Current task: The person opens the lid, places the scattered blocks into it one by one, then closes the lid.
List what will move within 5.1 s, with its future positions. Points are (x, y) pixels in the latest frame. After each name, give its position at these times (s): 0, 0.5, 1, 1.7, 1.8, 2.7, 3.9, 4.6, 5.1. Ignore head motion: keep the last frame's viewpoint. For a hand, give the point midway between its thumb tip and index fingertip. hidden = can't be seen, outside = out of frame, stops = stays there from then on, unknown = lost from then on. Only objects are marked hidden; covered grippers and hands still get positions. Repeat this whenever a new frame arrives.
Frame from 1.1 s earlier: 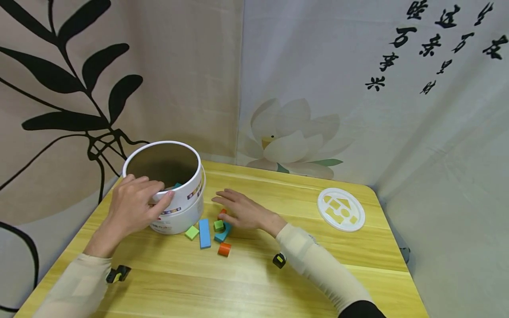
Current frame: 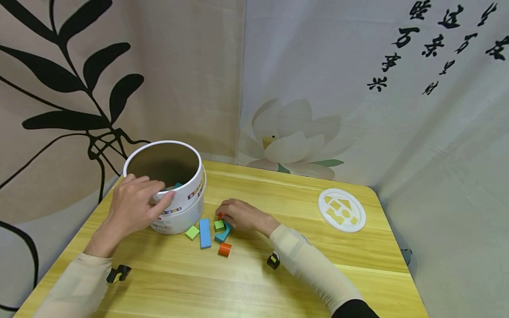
small orange block: (223, 216) (226, 214) (233, 203) (228, 178) (225, 174) (180, 155) hidden hidden hidden
right hand: (216, 217) (220, 215) (226, 204) (220, 179) (218, 175) (173, 155) (158, 160) (182, 170) (211, 186)

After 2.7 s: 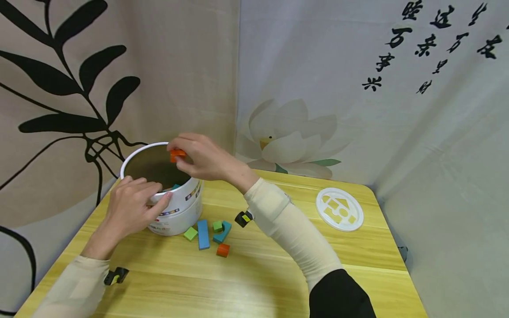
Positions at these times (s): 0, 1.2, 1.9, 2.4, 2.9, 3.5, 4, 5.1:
orange cylinder block: (223, 251) (223, 251) (223, 251) (223, 251) (223, 251) (223, 251) (222, 256) (231, 223)
right hand: (170, 156) (155, 161) (179, 171) (209, 187) (221, 211) (221, 228) (223, 234) (230, 231)

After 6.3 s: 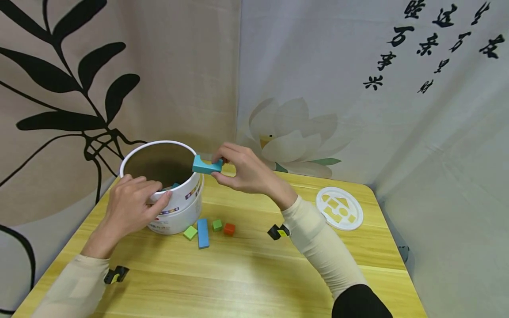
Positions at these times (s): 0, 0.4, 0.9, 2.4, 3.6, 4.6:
teal arch block: (207, 166) (183, 159) (169, 159) hidden hidden hidden
orange cylinder block: (230, 230) (230, 230) (230, 230) (230, 230) (245, 186) (249, 187)
left hand: (159, 198) (158, 199) (158, 198) (158, 185) (158, 201) (159, 201)
right hand: (211, 171) (186, 161) (170, 160) (213, 163) (236, 183) (243, 189)

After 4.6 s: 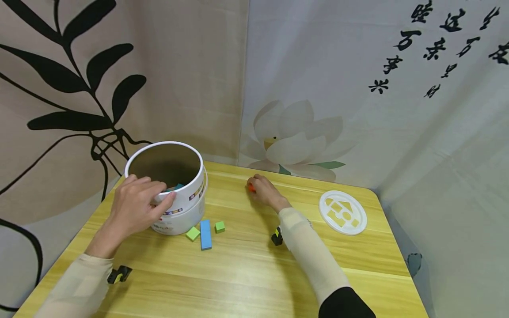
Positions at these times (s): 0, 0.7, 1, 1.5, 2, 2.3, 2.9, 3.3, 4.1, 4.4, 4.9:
orange cylinder block: (251, 187) (253, 193) (247, 189) (227, 168) (196, 158) (182, 157) (171, 160) hidden hidden hidden hidden
right hand: (246, 189) (246, 195) (240, 192) (218, 171) (189, 160) (174, 160) (164, 162) (163, 163) (207, 178) (216, 200) (214, 226)

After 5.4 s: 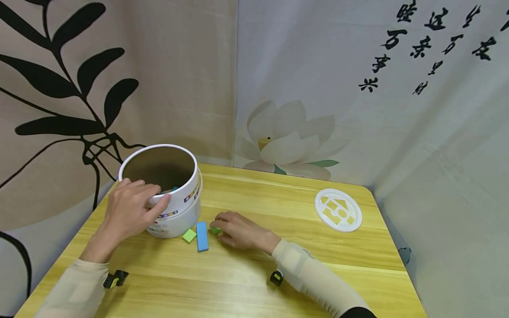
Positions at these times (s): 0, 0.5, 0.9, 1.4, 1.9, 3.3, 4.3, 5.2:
green cube block: (216, 231) (219, 231) (222, 213) (216, 178) (189, 162) hidden hidden hidden
right hand: (211, 232) (213, 233) (216, 215) (211, 179) (185, 163) (183, 174) (196, 228) (196, 236)

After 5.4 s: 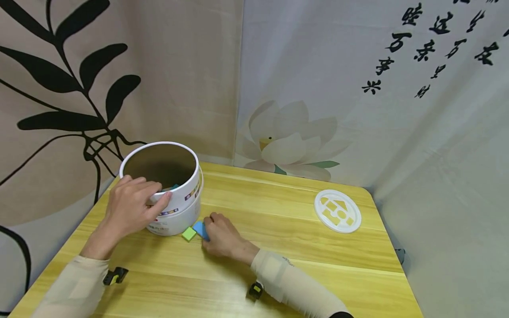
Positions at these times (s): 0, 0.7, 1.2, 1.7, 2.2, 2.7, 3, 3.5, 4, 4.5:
blue rectangular block: (201, 231) (214, 228) (225, 208) (229, 185) (211, 164) (192, 151) (178, 147) (166, 148) (165, 188) (165, 188)
right hand: (203, 233) (214, 230) (223, 211) (227, 188) (210, 167) (191, 154) (177, 150) (165, 150) (162, 155) (181, 169)

